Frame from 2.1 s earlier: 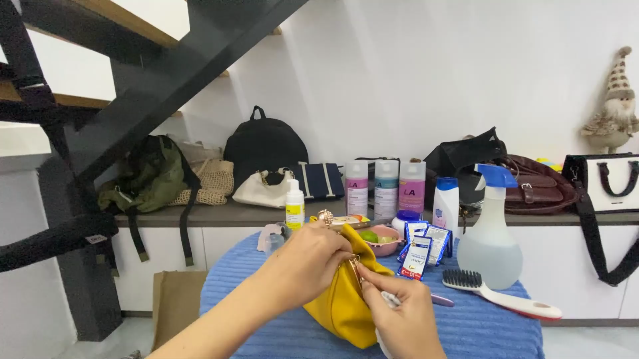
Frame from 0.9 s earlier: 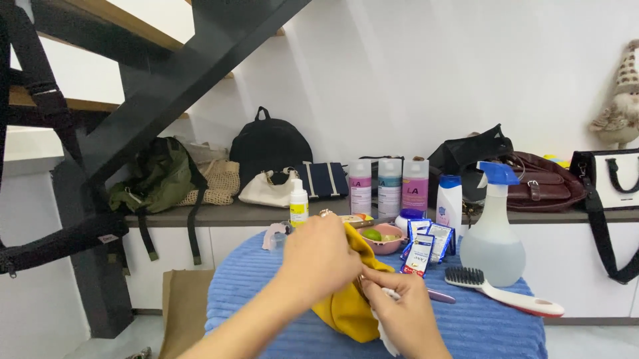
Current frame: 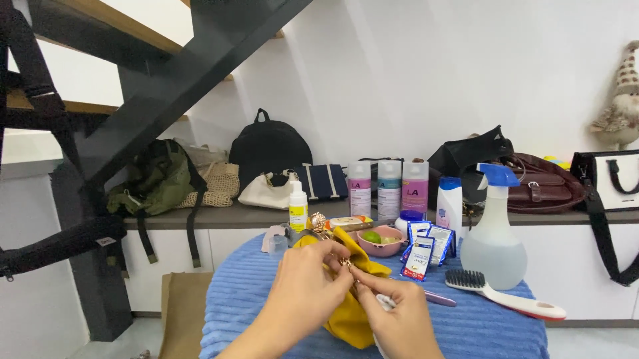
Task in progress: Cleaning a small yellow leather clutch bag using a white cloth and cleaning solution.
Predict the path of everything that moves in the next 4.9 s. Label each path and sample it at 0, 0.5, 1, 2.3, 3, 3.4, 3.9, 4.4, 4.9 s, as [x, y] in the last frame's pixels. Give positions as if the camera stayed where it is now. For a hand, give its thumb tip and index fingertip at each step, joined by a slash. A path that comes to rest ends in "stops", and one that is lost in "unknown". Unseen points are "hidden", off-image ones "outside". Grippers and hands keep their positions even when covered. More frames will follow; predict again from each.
yellow leather clutch bag: [349, 299] [345, 296] [339, 269] [376, 272] [376, 255] [384, 258] [385, 260] [386, 256] [390, 254]
gold chain strap: [345, 263] [345, 261] [256, 201] [267, 295] [308, 312] hidden hidden hidden hidden
white cloth: [385, 304] [387, 303] hidden [446, 281] [384, 292] [383, 303] [384, 306] stops
left hand: [342, 270]/[349, 261] [338, 259]/[350, 255] [249, 193]/[248, 186] [272, 238]/[274, 238] [331, 266]/[334, 264] [339, 268]/[341, 255] [335, 268]/[341, 259] [336, 269]/[342, 262] [339, 265]/[340, 279]
right hand: [355, 287]/[347, 266] [359, 285]/[350, 264] [326, 282]/[387, 233] [417, 251]/[417, 226] [359, 266]/[344, 253] [354, 264]/[347, 258] stops

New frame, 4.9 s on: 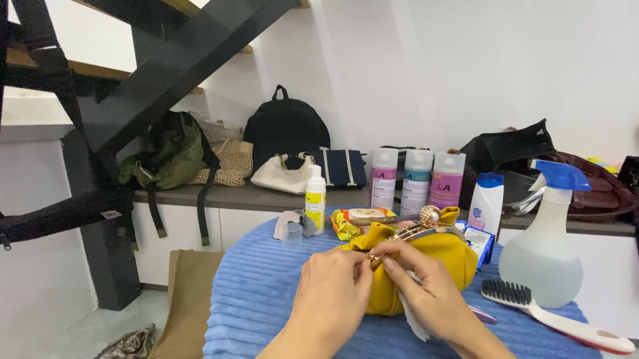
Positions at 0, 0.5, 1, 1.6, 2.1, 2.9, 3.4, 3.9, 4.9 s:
left hand: [366, 264]/[365, 279] [365, 261]/[369, 277] [381, 268]/[374, 264] [366, 265]/[368, 266] [360, 261]/[364, 269] [366, 261]/[365, 278] [369, 258]/[367, 264] [366, 257]/[370, 264] [370, 263]/[375, 256]
right hand: [386, 261]/[371, 257] [384, 262]/[374, 261] [380, 264]/[367, 261] [379, 261]/[369, 259] [383, 262]/[365, 259] [383, 270]/[366, 250] [384, 277]/[369, 254] [384, 256]/[374, 255] [384, 256]/[373, 259]

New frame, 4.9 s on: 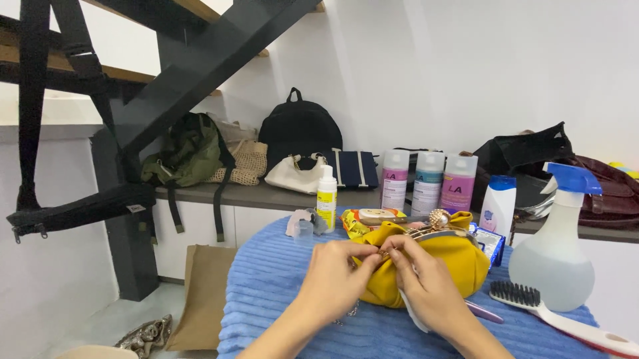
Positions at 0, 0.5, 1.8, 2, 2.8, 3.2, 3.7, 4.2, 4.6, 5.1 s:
gold chain strap: [346, 315] [331, 317] [353, 303] [355, 303] hidden hidden hidden hidden hidden hidden
left hand: [378, 258]/[384, 252] [370, 257]/[375, 261] [361, 254]/[363, 255] [355, 260]/[362, 257] [370, 256]/[366, 264] [374, 253]/[381, 262] [375, 254]/[383, 259] [373, 255]/[382, 251] [373, 256]/[378, 257] [375, 256]/[378, 264]

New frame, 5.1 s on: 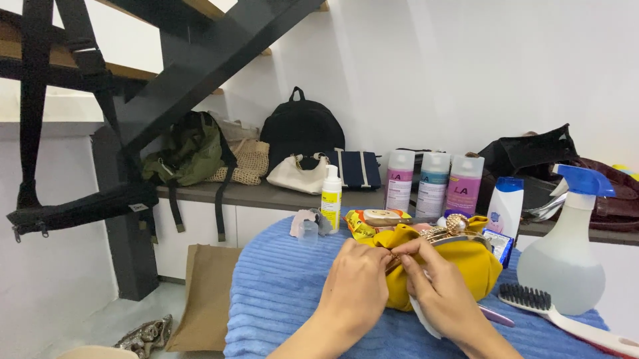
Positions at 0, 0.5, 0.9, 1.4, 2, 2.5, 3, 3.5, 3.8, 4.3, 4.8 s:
gold chain strap: hidden hidden [402, 239] [354, 311] [359, 314] [359, 314] [362, 316] [373, 316] stops
white cloth: [422, 318] [434, 312] [431, 313] [437, 315] [437, 316] [437, 317] [436, 320] stops
left hand: [385, 258]/[387, 267] [393, 242]/[395, 252] [396, 243]/[401, 244] [395, 252]/[395, 253] [380, 243]/[395, 236] [390, 251]/[392, 255] [398, 268]/[393, 269] [384, 263]/[389, 264] [384, 262]/[386, 262] [384, 261]/[387, 256] [387, 264]/[390, 265]
right hand: [403, 259]/[392, 261] [423, 249]/[413, 232] [416, 252]/[404, 233] [417, 247]/[411, 227] [411, 253]/[404, 233] [410, 253]/[404, 233] [410, 259]/[395, 251] [409, 260]/[393, 250] [409, 261]/[392, 249] [406, 262]/[390, 250] [405, 260]/[390, 257]

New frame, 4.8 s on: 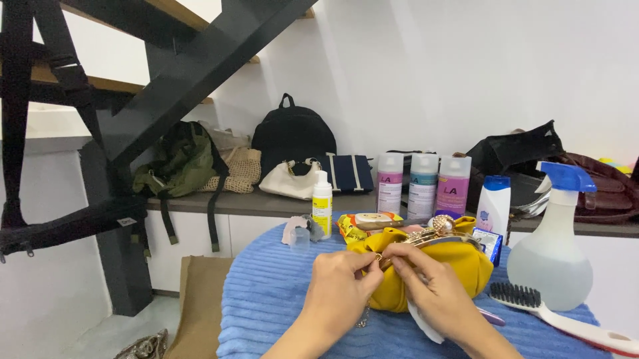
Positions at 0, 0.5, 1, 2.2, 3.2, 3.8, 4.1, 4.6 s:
gold chain strap: [363, 320] [343, 317] [341, 317] [349, 319] [386, 258] [357, 314] [351, 314] [352, 316]
left hand: [377, 266]/[380, 267] [373, 262]/[355, 275] [364, 261]/[392, 257] [362, 266]/[367, 267] [379, 261]/[371, 273] [381, 267]/[385, 252] [386, 265]/[381, 253] [377, 259]/[384, 263]

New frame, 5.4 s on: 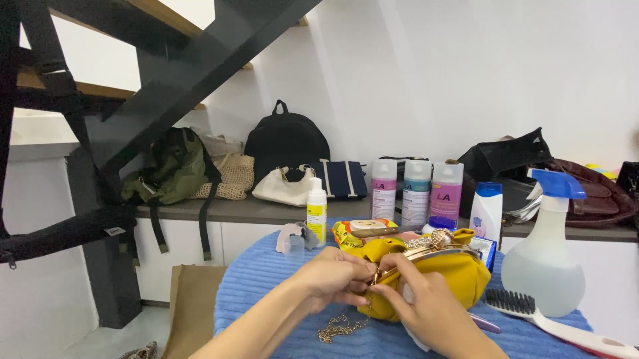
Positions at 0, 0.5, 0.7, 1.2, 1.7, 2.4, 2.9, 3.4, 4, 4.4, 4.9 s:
yellow leather clutch bag: [429, 270] [429, 271] [428, 272] [424, 272] [419, 276] [419, 256] stops
gold chain strap: [341, 326] [345, 327] [356, 326] [343, 324] [330, 323] [327, 319] [328, 319] [349, 319] [335, 322] [327, 318] [327, 322]
white cloth: [410, 304] [403, 298] [406, 298] [416, 297] [426, 296] [401, 276] [375, 264] [394, 277] [387, 262] [380, 269] [371, 300]
left hand: [378, 270]/[380, 274] [374, 261]/[381, 269] [373, 261]/[378, 265] [366, 267]/[371, 270] [318, 217]/[321, 222] [374, 275]/[375, 270] [372, 266]/[370, 255] [376, 273]/[386, 253] [376, 283]/[372, 261] [360, 250]/[371, 256] [369, 276]/[375, 273]
right hand: [374, 289]/[377, 267] [377, 285]/[378, 264] [379, 286]/[380, 263] [377, 285]/[379, 267] [396, 278]/[407, 267] [412, 271]/[395, 240] [376, 273]/[366, 243] [380, 259]/[371, 259] [397, 248]/[382, 240] [419, 245]/[378, 236] [370, 284]/[360, 255]

